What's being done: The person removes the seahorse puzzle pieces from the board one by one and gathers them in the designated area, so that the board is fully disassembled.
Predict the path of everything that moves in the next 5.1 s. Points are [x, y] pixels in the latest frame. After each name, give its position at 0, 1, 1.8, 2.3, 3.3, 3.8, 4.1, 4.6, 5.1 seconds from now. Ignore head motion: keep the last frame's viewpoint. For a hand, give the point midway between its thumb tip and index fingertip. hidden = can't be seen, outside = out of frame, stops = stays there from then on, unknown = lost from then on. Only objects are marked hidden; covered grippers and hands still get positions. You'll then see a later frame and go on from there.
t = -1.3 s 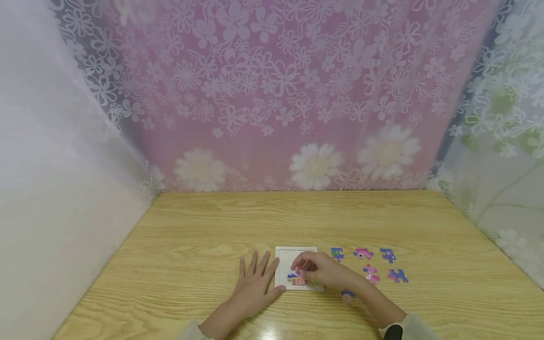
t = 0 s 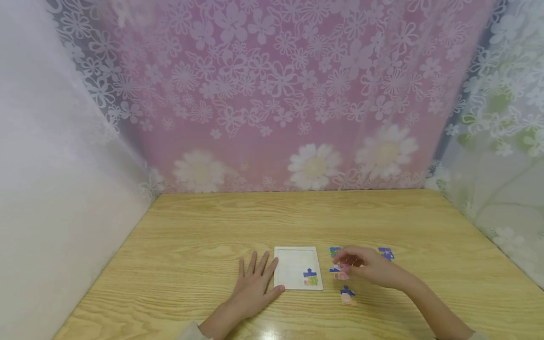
pink and blue puzzle piece: [342, 273] [373, 281] [380, 295] [379, 296] [378, 296] [378, 297] [379, 298] [379, 298] [375, 298]
right hand: [343, 265] [374, 273] [382, 287] [381, 288] [380, 290] [381, 290] [381, 290] [381, 290] [381, 283]

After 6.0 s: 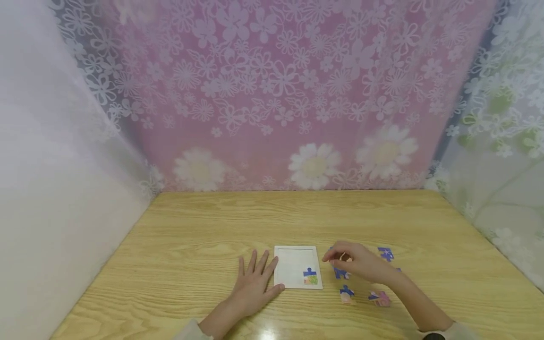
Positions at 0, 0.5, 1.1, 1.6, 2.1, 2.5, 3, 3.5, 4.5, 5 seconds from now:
blue, green and peach corner puzzle piece: [310, 277] [310, 277] [310, 277] [310, 276] [310, 276] [310, 275] [318, 273] [341, 268] [390, 276] [405, 284]
right hand: [332, 260] [312, 261] [313, 271] [313, 274] [313, 271] [313, 269] [321, 266] [343, 261] [392, 266] [407, 274]

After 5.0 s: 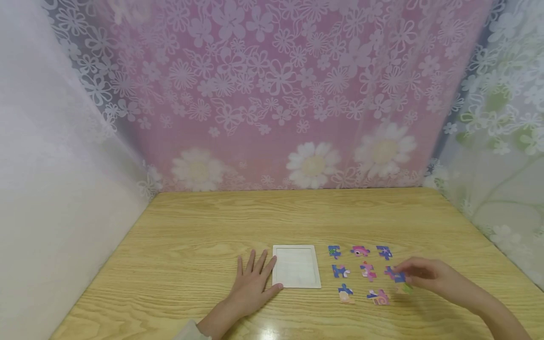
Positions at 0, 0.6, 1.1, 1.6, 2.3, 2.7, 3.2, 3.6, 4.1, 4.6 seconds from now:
blue, green and peach corner puzzle piece: [403, 282] [406, 291] [407, 295] stops
right hand: [405, 272] [408, 278] [407, 282] [408, 283] [407, 285] [406, 285] [407, 286] [407, 286] [408, 284] [408, 276]

